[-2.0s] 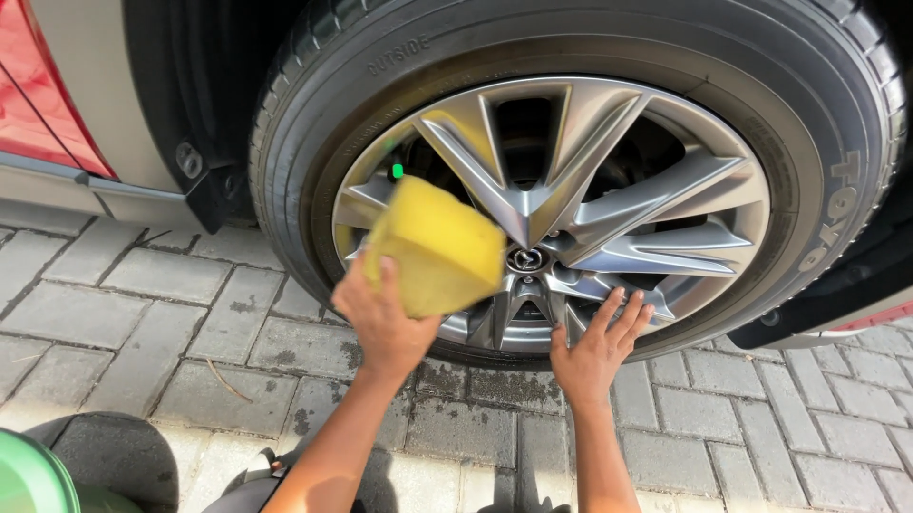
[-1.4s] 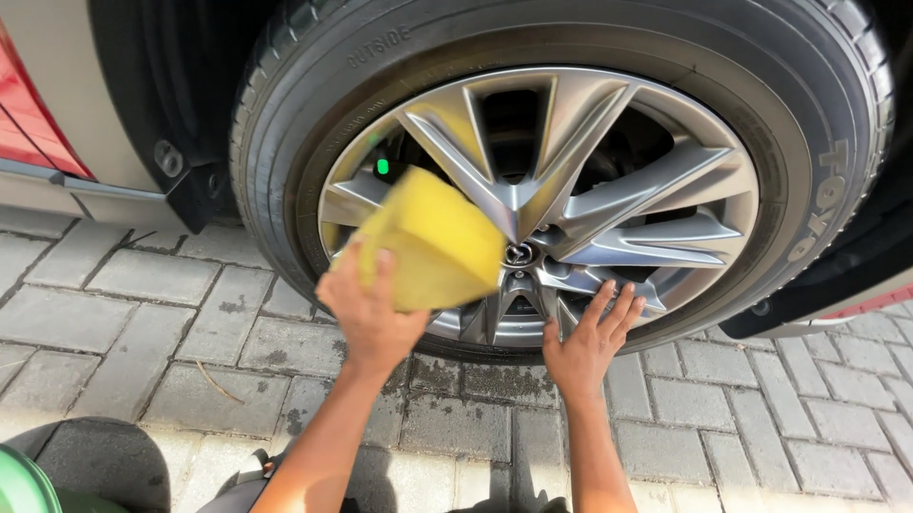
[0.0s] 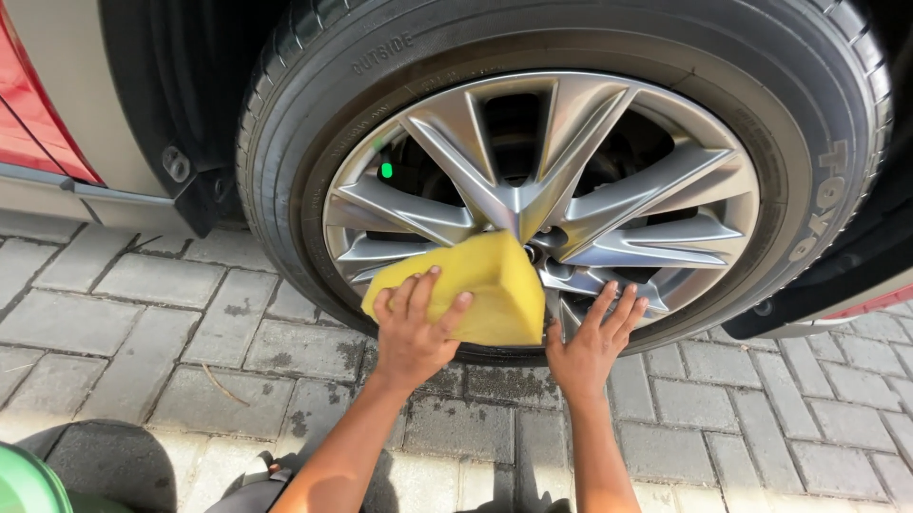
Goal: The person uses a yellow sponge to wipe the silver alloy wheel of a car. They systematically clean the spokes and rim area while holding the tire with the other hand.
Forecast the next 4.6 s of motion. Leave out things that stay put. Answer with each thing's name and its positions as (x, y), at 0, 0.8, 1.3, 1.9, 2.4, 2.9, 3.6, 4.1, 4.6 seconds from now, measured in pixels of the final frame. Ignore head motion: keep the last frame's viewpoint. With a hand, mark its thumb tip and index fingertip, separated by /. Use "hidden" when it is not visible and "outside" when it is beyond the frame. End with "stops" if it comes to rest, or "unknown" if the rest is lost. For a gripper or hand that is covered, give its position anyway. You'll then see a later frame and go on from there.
yellow sponge: (465, 289) (456, 277) (443, 263) (403, 235) (428, 244) (475, 293) (469, 293) (432, 248) (413, 235)
left hand: (446, 308)/(473, 295) (433, 291)/(464, 279) (438, 290)/(416, 268) (410, 268)/(353, 249) (410, 271)/(394, 252) (459, 310)/(485, 294) (453, 308)/(486, 295) (434, 279)/(393, 255) (412, 268)/(362, 246)

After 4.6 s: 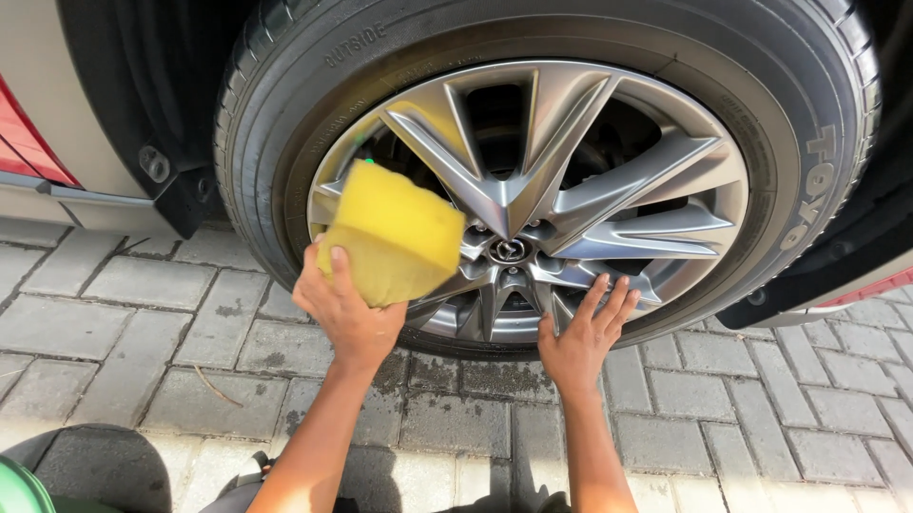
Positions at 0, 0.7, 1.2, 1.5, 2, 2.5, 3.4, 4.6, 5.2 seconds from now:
yellow sponge: (394, 234) (382, 229) (459, 287) (411, 240) (422, 247) (472, 297) (406, 240) (432, 255) (421, 245)
left hand: (396, 268)/(339, 247) (395, 262)/(328, 243) (441, 305)/(464, 285) (410, 272)/(363, 251) (413, 276)/(388, 252) (455, 313)/(486, 291) (416, 270)/(359, 253) (434, 283)/(400, 260) (425, 274)/(375, 253)

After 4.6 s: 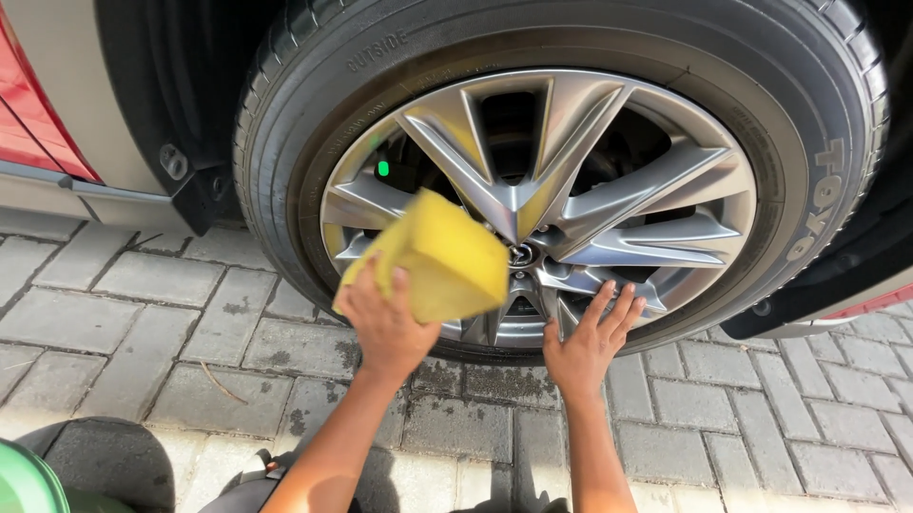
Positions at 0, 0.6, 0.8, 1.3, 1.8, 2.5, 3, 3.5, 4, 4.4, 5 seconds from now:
yellow sponge: (435, 259) (425, 249) (459, 286) (452, 279) (437, 257) (464, 285) (459, 274) (433, 251) (396, 227) (461, 283) (464, 283)
left hand: (437, 287)/(404, 264) (428, 278)/(379, 257) (440, 301)/(464, 284) (448, 298)/(448, 279) (433, 286)/(400, 258) (451, 302)/(472, 286) (457, 296)/(444, 270) (440, 279)/(394, 255) (412, 262)/(344, 240) (449, 296)/(469, 277) (453, 299)/(470, 276)

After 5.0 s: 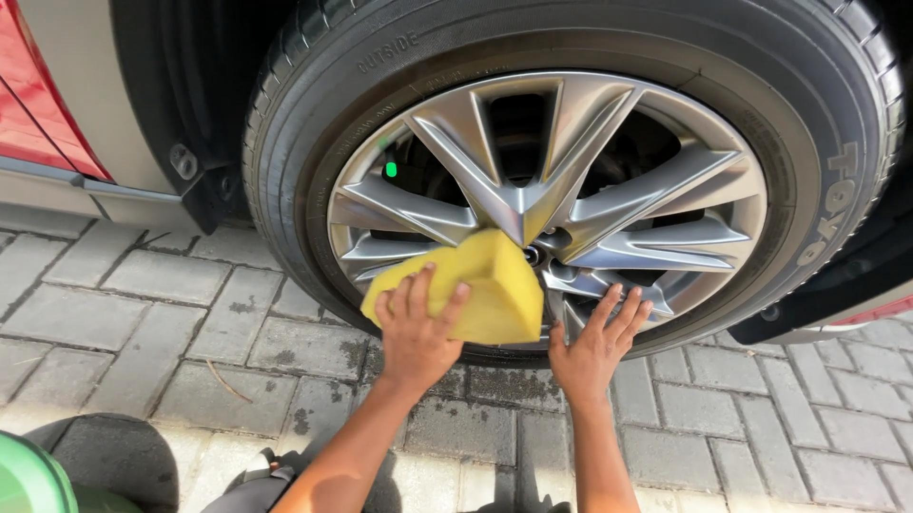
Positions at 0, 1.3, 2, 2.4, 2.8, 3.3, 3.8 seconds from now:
yellow sponge: (465, 289) (445, 262) (446, 261) (471, 294) (379, 226) (453, 266) (481, 301)
left hand: (454, 304)/(471, 283) (437, 283)/(420, 259) (431, 283)/(422, 258) (458, 310)/(482, 294) (410, 268)/(323, 245) (437, 286)/(443, 264) (460, 320)/(503, 299)

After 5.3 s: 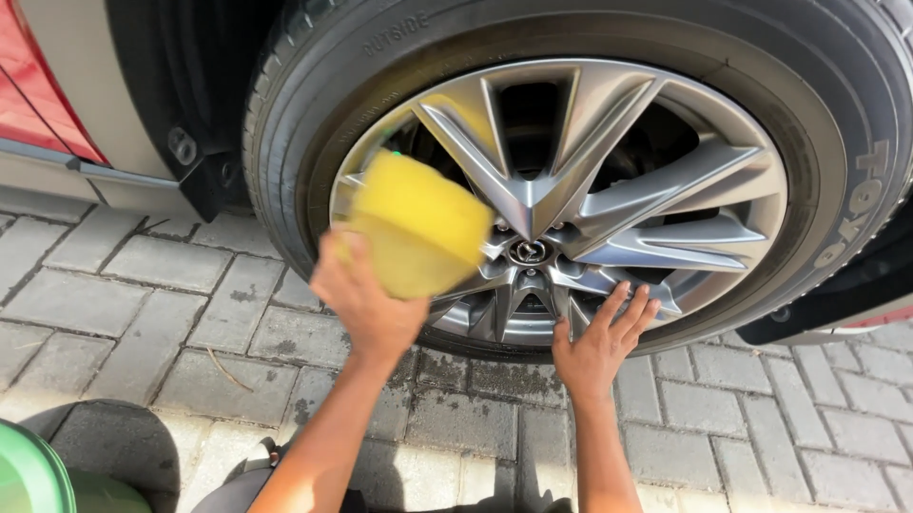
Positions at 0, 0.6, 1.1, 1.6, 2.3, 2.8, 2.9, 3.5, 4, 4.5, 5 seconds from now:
yellow sponge: (415, 224) (447, 240) (481, 295) (462, 253) (446, 244) (592, 268) (649, 275) (607, 279) (725, 313) (675, 307) (592, 299)
left hand: (419, 256)/(360, 228) (434, 274)/(407, 245) (473, 308)/(503, 294) (459, 288)/(434, 258) (491, 316)/(395, 244) (509, 379)/(534, 297) (521, 372)/(536, 296) (436, 292)/(429, 240) (433, 295)/(424, 242) (451, 301)/(429, 246) (441, 301)/(424, 244)
right hand: (560, 323)/(626, 283) (561, 322)/(625, 281) (564, 323)/(626, 282) (565, 323)/(626, 282) (530, 318)/(602, 278) (535, 311)/(626, 303) (601, 301)/(692, 320) (564, 316)/(651, 294) (660, 324)/(773, 346) (626, 315)/(715, 360) (543, 322)/(627, 337)

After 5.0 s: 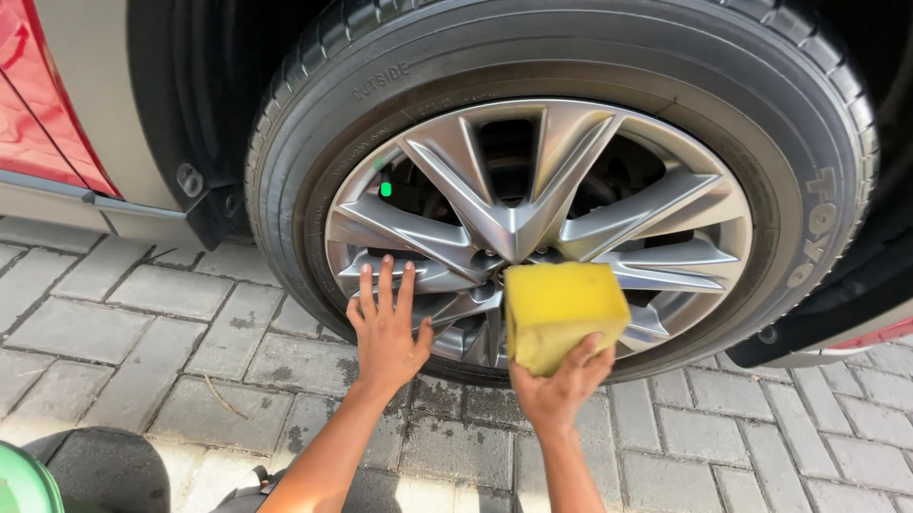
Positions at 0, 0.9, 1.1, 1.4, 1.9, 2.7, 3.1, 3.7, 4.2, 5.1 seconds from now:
yellow sponge: (565, 313) (555, 311) (643, 310) (652, 317) (661, 308) (670, 315) (546, 305) (615, 307) (661, 321) (634, 323)
right hand: (522, 337)/(593, 346) (520, 340)/(593, 336) (591, 324)/(689, 335) (597, 328)/(714, 354) (606, 323)/(721, 342) (617, 321)/(732, 353) (513, 345)/(583, 326) (555, 329)/(659, 328) (617, 325)/(725, 361) (588, 328)/(698, 361)

